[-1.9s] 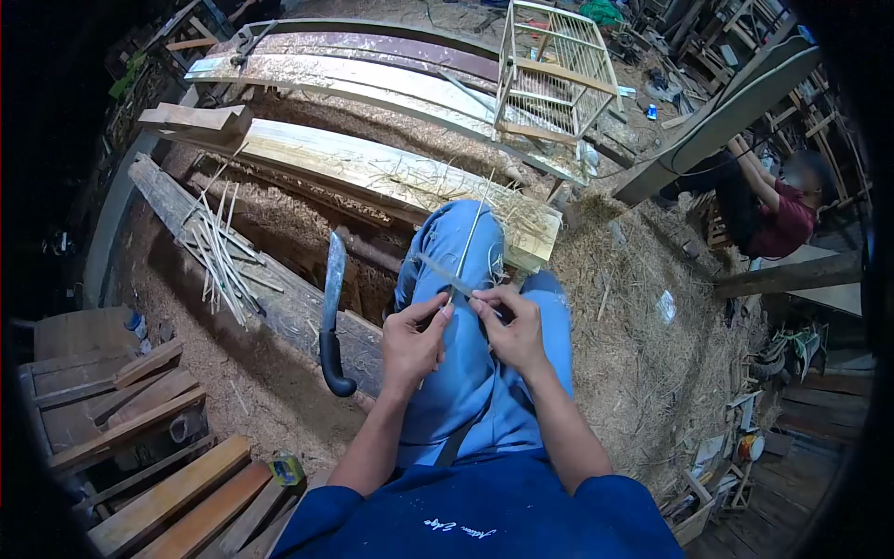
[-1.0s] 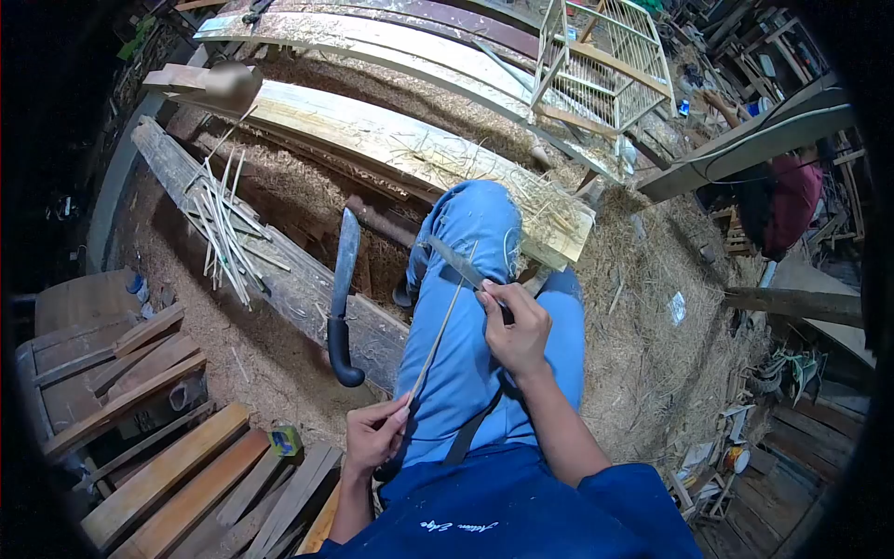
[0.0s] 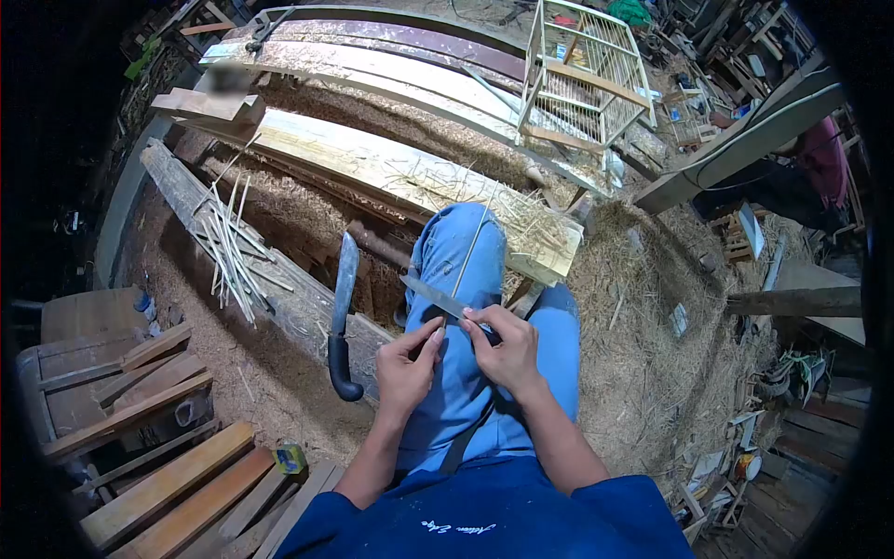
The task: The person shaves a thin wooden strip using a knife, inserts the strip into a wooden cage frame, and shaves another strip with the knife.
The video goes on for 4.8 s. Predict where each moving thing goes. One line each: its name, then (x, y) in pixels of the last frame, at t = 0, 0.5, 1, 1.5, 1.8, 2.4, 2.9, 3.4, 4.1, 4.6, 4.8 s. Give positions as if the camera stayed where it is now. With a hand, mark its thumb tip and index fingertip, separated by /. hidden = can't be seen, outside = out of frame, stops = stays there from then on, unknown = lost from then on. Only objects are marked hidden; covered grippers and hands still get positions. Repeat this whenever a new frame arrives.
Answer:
small knife with black handle: (448, 305) (454, 294) (444, 312) (455, 304) (449, 296) (440, 315) (444, 318) (447, 312) (451, 310) (442, 314) (463, 286)
thin wooden strip: (461, 273) (436, 342) (457, 285) (459, 298) (429, 343) (464, 276) (464, 280) (450, 308) (459, 278) (464, 275) (461, 286)
left hand: (440, 334)/(440, 321) (395, 421)/(397, 408) (430, 354)/(431, 338) (426, 378)/(424, 361) (394, 425)/(394, 409) (442, 346)/(441, 330) (435, 358)/(436, 342) (417, 393)/(417, 378) (440, 348)/(435, 330) (435, 344)/(438, 333) (426, 366)/(429, 351)
right hand: (468, 323)/(472, 316) (474, 314)/(477, 311) (465, 328)/(470, 323) (474, 323)/(477, 318) (468, 315)/(472, 310) (462, 330)/(467, 326) (459, 337)/(464, 331) (464, 332)/(468, 326) (474, 331)/(477, 320) (463, 336)/(466, 328) (480, 305)/(485, 303)

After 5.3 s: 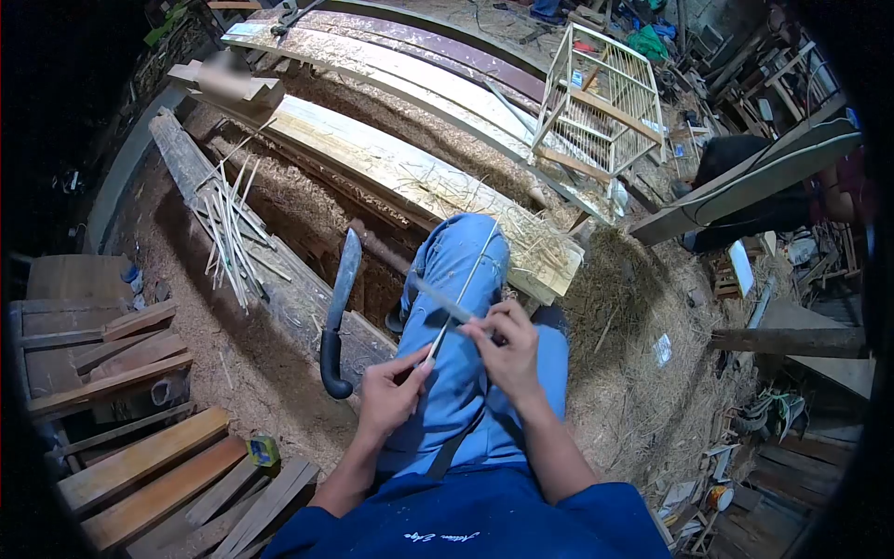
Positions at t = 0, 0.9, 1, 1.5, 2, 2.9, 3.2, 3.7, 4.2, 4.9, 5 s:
small knife with black handle: (455, 310) (470, 277) (468, 280) (440, 322) (445, 309) (451, 317) (468, 302) (462, 293) (474, 294) (469, 328) (473, 321)
thin wooden strip: (464, 291) (435, 353) (436, 350) (460, 294) (437, 327) (465, 318) (456, 329) (442, 342) (451, 334) (465, 311) (462, 317)
left hand: (429, 366)/(430, 352) (397, 427)/(402, 415) (401, 420)/(406, 408) (429, 361)/(434, 348) (402, 408)/(408, 397) (454, 347)/(460, 333) (434, 380)/(437, 361) (413, 410)/(414, 392) (421, 404)/(421, 385) (456, 345)/(453, 331) (449, 356)/(448, 339)
right hand: (469, 330)/(477, 326) (480, 291)/(491, 295) (478, 294)/(488, 297) (455, 341)/(464, 337) (456, 324)/(468, 322) (467, 334)/(475, 332) (477, 317)/(486, 319) (474, 309)/(483, 308) (487, 314)/(490, 302) (480, 354)/(475, 326) (483, 347)/(479, 319)

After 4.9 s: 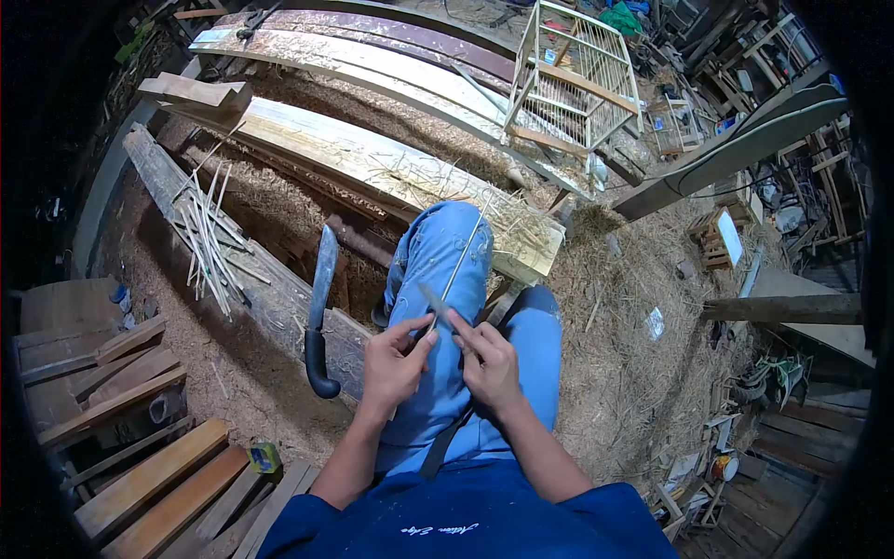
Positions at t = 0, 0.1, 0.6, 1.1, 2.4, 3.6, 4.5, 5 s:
small knife with black handle: (448, 316) (451, 309) (450, 299) (445, 309) (467, 277) (453, 311) (544, 277) (532, 254)
thin wooden strip: (443, 299) (440, 305) (412, 362) (434, 297) (415, 361) (419, 343) (516, 136) (569, 46)
left hand: (435, 335)/(432, 321) (430, 347)/(428, 329) (380, 433)/(381, 416) (426, 326)/(430, 313) (377, 434)/(384, 421) (383, 415)/(389, 400) (497, 182)/(497, 160) (569, 57)/(563, 49)
right hand: (462, 342)/(453, 313) (465, 334)/(457, 306) (462, 325)/(455, 298) (460, 335)/(448, 307) (478, 303)/(476, 275) (474, 345)/(463, 314) (541, 289)/(546, 271) (534, 272)/(534, 254)

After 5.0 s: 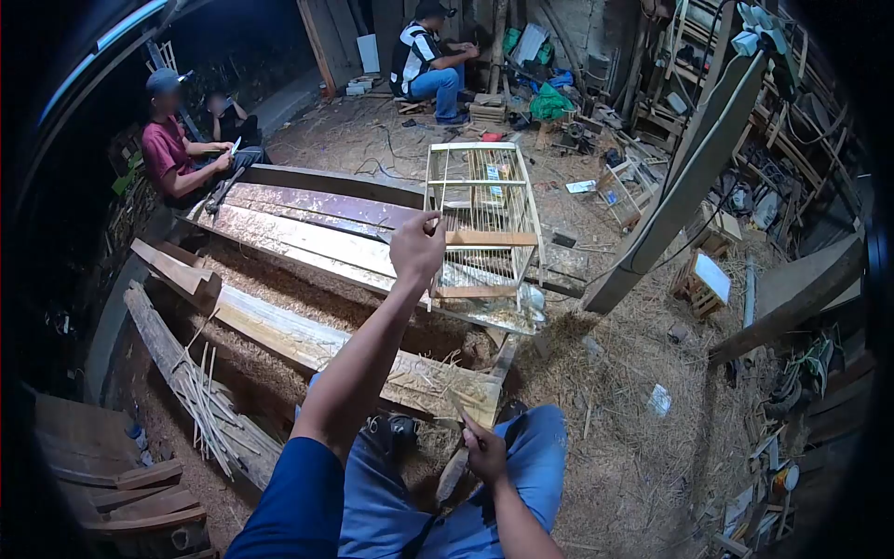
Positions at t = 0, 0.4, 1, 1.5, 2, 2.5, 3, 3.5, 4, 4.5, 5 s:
small knife with black handle: (464, 416) (464, 414) (463, 412) (465, 413) (463, 411) (463, 410) (463, 412) (454, 419) (464, 428) (492, 385) (536, 409)
thin wooden strip: (440, 210) (455, 202) (454, 197) (458, 202) (462, 207) (466, 210) (458, 207) (401, 239) (326, 316) (359, 388) (387, 418)
left hand: (442, 223)/(436, 214) (454, 206)/(449, 200) (452, 209)/(448, 207) unknown
right hand: (467, 433)/(467, 415) (465, 428)/(464, 411) (465, 427)/(465, 409) (466, 427)/(466, 408) (465, 427)/(465, 410) (466, 426)/(465, 409) (465, 426)/(465, 410) (452, 440)/(459, 417) (445, 438)/(447, 443) (461, 387)/(458, 372) (504, 400)/(494, 407)

